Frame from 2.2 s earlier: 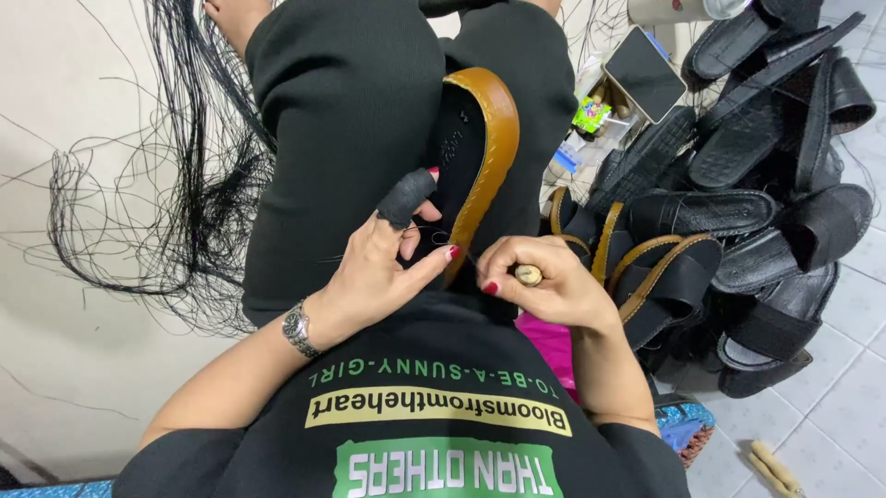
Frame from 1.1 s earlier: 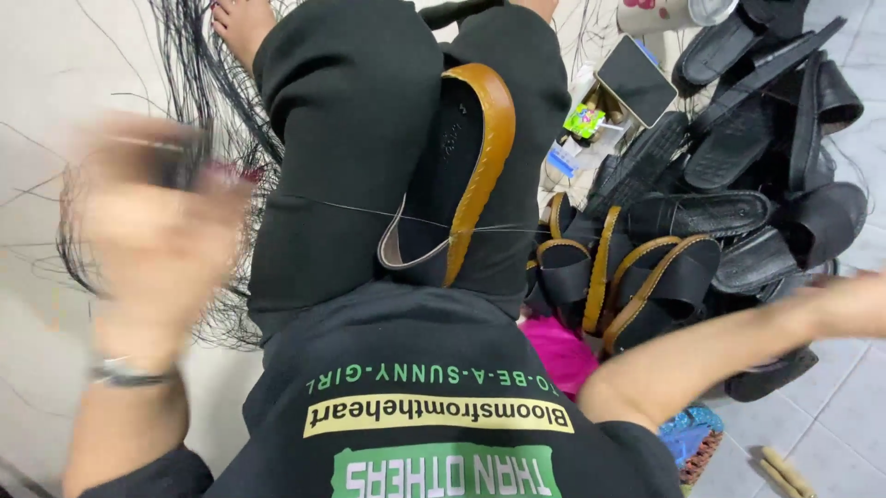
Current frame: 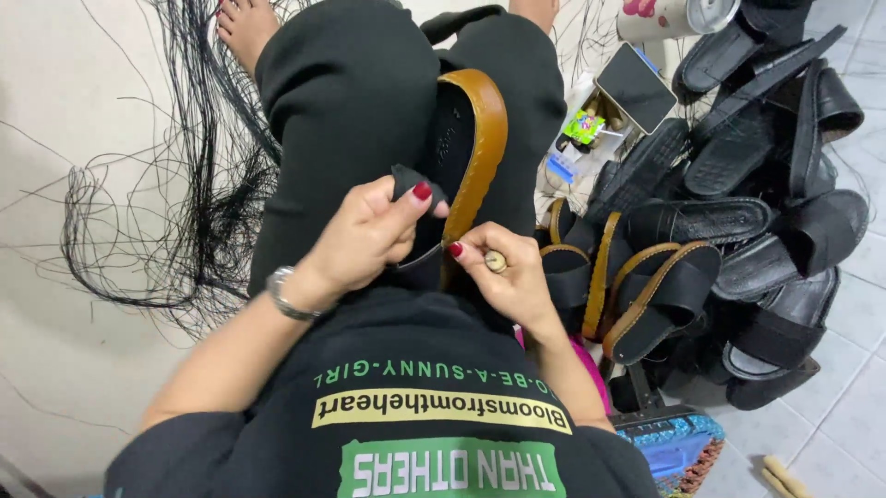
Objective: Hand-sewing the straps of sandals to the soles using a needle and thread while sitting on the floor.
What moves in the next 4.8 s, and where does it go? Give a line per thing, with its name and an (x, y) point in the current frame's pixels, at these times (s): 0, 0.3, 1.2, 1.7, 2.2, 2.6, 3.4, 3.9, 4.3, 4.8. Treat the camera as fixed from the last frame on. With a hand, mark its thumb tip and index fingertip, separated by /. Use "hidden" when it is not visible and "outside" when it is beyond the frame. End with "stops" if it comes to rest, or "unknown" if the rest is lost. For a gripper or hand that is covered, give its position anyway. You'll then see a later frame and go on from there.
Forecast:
black sandal with tan sole: (461, 177) (461, 177) (460, 169) (453, 172) (445, 179) (441, 178) (460, 165) (466, 158) stops
wooden-handled sewing awl: (494, 261) (499, 251) (512, 235) (518, 238) (518, 228) (515, 230) (510, 241) (514, 236) (511, 240) (516, 245)
black sewing thread strand: (443, 243) (447, 234) (398, 217) (410, 216) (410, 216) (410, 216) (433, 222) (435, 220) (449, 243) (452, 238)
left hand: (424, 183)/(414, 218) (435, 163)/(456, 179) (110, 111)/(65, 95) (481, 150)/(461, 80) (495, 149)/(483, 73) (492, 158)/(480, 85) (425, 237)/(394, 248) (414, 271)/(425, 263) (425, 252)/(431, 242) (434, 252)/(432, 255)
right hand: (456, 248)/(458, 257) (454, 238)/(459, 247) (506, 251)/(474, 212) (513, 257)/(485, 201) (513, 247)/(481, 204) (511, 244)/(473, 210) (496, 245)/(481, 219) (494, 240)/(480, 210) (531, 270)/(483, 220) (511, 254)/(472, 220)

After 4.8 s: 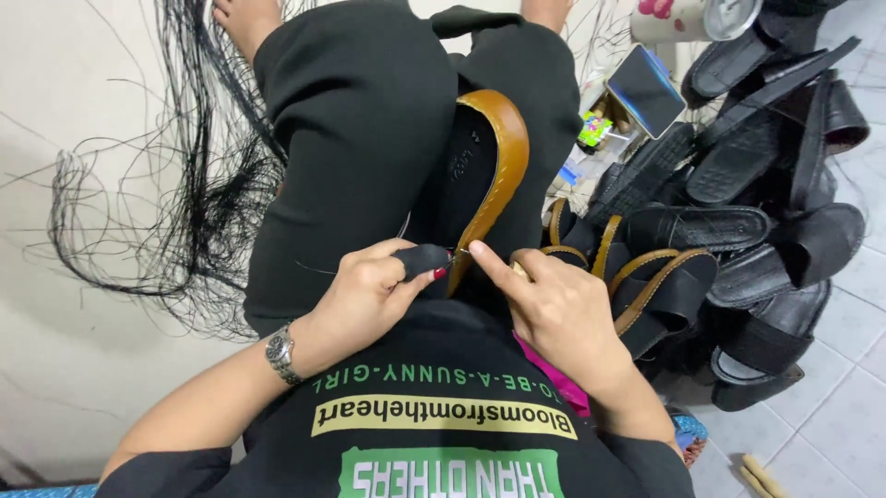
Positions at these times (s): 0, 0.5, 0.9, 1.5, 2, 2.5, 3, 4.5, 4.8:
wooden-handled sewing awl: (518, 268) (511, 274) (508, 269) (537, 292) (517, 268) (500, 258) (506, 260) (782, 276) (875, 293)
black sewing thread strand: (451, 255) (337, 266) (340, 266) (345, 266) (339, 265) (341, 270) (447, 238) (399, 216) (421, 225)
left hand: (433, 272)/(431, 275) (437, 273)/(434, 284) (438, 274)/(432, 286) (435, 279)/(444, 269) (441, 272)/(436, 284) (440, 271)/(434, 284) (434, 271)/(437, 266) (166, 160)/(149, 128) (296, 197)/(312, 174)
right hand: (512, 277)/(473, 242) (512, 281)/(472, 236) (509, 280)/(470, 235) (542, 314)/(512, 260) (521, 277)/(476, 237) (496, 265)/(465, 236) (491, 255)/(478, 234) (772, 280)/(791, 286) (722, 237)/(756, 204)

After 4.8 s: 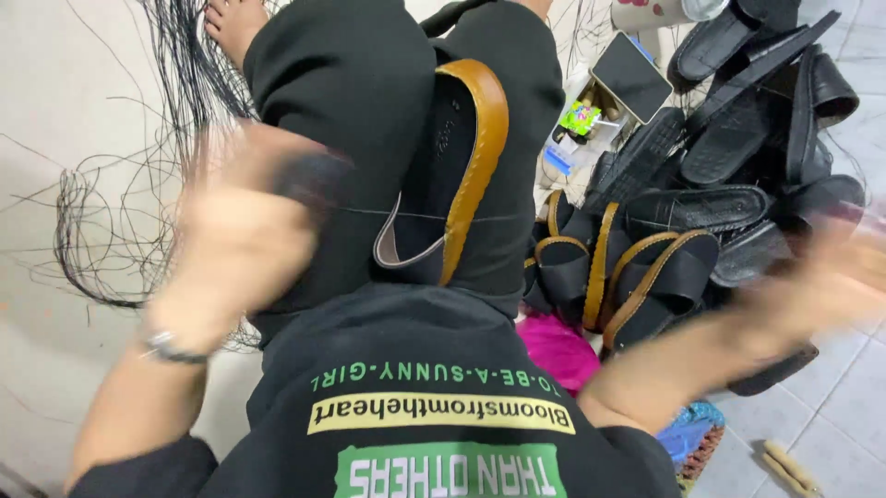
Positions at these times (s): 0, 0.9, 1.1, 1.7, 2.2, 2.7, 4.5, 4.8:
black sandal with tan sole: (451, 173) (451, 173) (451, 173) (440, 165) (420, 166) (452, 149) (546, 165) (546, 165)
wooden-handled sewing awl: (851, 242) (456, 353) (517, 282) (512, 233) (508, 232) (477, 236) (576, 245) (576, 245)
black sewing thread strand: (401, 214) (432, 253) (373, 214) (404, 222) (404, 222) (404, 222) hidden hidden
left hand: (278, 196)/(292, 172) (398, 229)/(413, 249) (192, 220)/(209, 227) (442, 176)/(413, 157) (459, 157)/(443, 140) (444, 172)/(398, 151) (419, 162)/(401, 149) (399, 249)/(383, 250)
right hand: (699, 202)/(727, 165) (437, 332)/(414, 329) (505, 287)/(473, 256) (500, 249)/(463, 205) (494, 241)/(457, 203) (471, 241)/(458, 199) unknown

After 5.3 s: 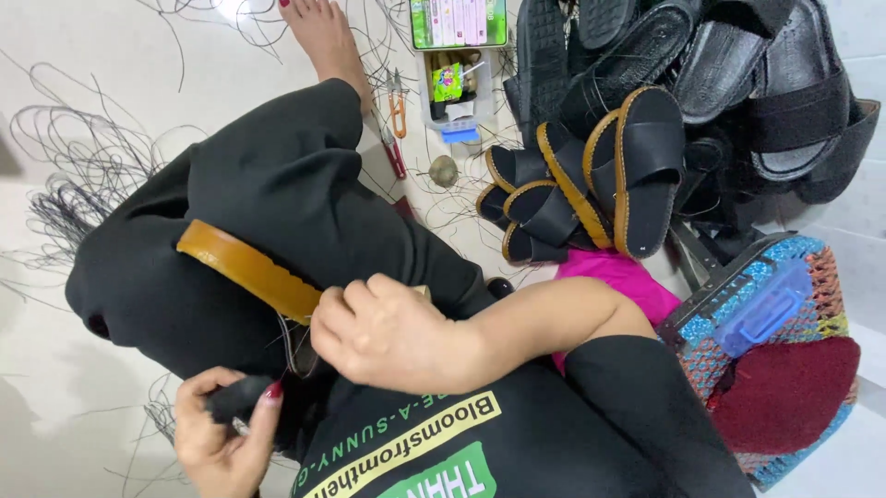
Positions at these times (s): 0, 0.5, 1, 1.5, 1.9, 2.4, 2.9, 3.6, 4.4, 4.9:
wooden-handled sewing awl: (381, 307) (370, 307) (456, 303) (392, 307) (374, 300) (406, 276) (352, 364) (718, 47) (421, 272) (421, 416)
black sewing thread strand: (288, 362) (314, 320) (358, 320) (345, 326) (334, 325) (353, 305) (301, 353) (313, 345) (371, 301) (372, 302)
left hand: (275, 396)/(260, 395) (297, 358)/(284, 348) (330, 355)/(312, 327) (331, 322)/(300, 298) (324, 327)/(278, 300) (330, 330)/(271, 295) (295, 389)/(260, 341) (103, 447)/(114, 453) (299, 285)/(327, 289) (309, 343)/(334, 336)
right hand: (342, 331)/(328, 308) (348, 319)/(347, 310) (451, 333)/(389, 299) (359, 346)/(359, 339) (349, 338)/(355, 336) (392, 291)/(403, 287) (330, 353)/(310, 353) (670, 44)/(696, 24) (373, 292)/(378, 296) (395, 403)/(368, 409)

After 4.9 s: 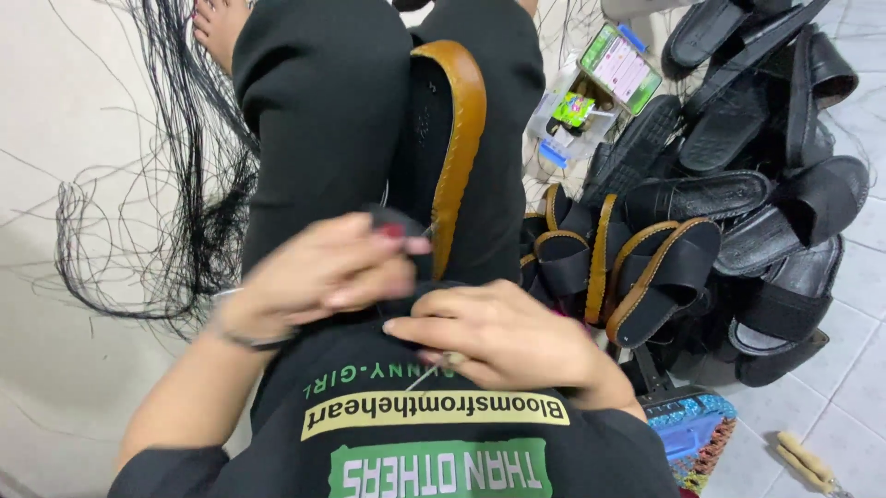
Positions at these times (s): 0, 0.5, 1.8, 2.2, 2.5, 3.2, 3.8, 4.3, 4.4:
black sandal with tan sole: (440, 159) (414, 172) (383, 165) (406, 149) (418, 156) (416, 162) (416, 150) (431, 144) (431, 144)
wooden-handled sewing awl: (450, 360) (499, 220) (477, 218) (490, 222) (493, 227) (512, 254) (505, 238) (482, 265) (464, 270)
black sewing thread strand: (429, 232) (381, 216) (380, 216) (414, 204) (418, 217) (447, 237) (447, 237) (408, 238) (407, 239)
left hand: (362, 229)/(386, 238) (114, 117)/(112, 114) (429, 147)/(410, 129) (394, 237)/(367, 251) (393, 269)/(397, 257) (410, 238)/(412, 210) (426, 224)/(420, 192) (393, 268)/(391, 255) (388, 250)/(388, 236)
right hand: (446, 332)/(415, 323) (489, 235)/(452, 197) (466, 229)/(434, 198) (474, 229)/(448, 201) (476, 233)/(451, 197) (477, 279)/(472, 230) (463, 241)/(467, 249) (442, 254)/(419, 227) (428, 228)/(414, 221)

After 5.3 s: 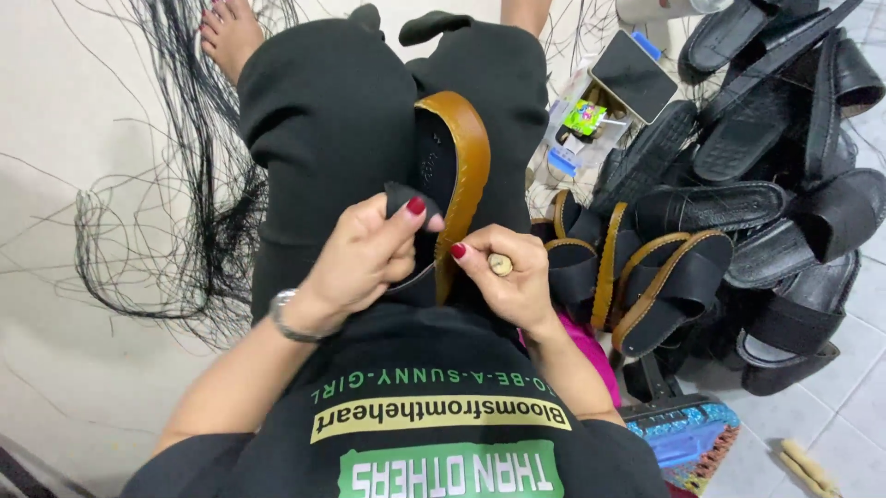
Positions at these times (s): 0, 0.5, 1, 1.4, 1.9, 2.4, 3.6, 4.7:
black sandal with tan sole: (446, 194) (446, 194) (425, 198) (407, 195) (396, 185) (430, 190) (424, 184) (424, 184)
wooden-handled sewing awl: (500, 263) (440, 381) (507, 238) (500, 252) (495, 252) (500, 242) (514, 264) (870, 291)
black sewing thread strand: (443, 242) (419, 261) (382, 225) (403, 225) (403, 225) (415, 221) (419, 238) (396, 201)
left hand: (416, 202)/(432, 223) (381, 290)/(405, 297) (65, 126)/(21, 105) (444, 180)/(408, 167) (442, 182)/(405, 165) (399, 249)/(368, 254) (428, 249)/(423, 203) (60, 158)/(53, 162)
right hand: (454, 249)/(457, 262) (439, 367)/(416, 371) (497, 253)/(460, 218) (502, 271)/(463, 209) (485, 268)/(454, 228) (475, 248)/(468, 220) (461, 281)/(467, 279) outside

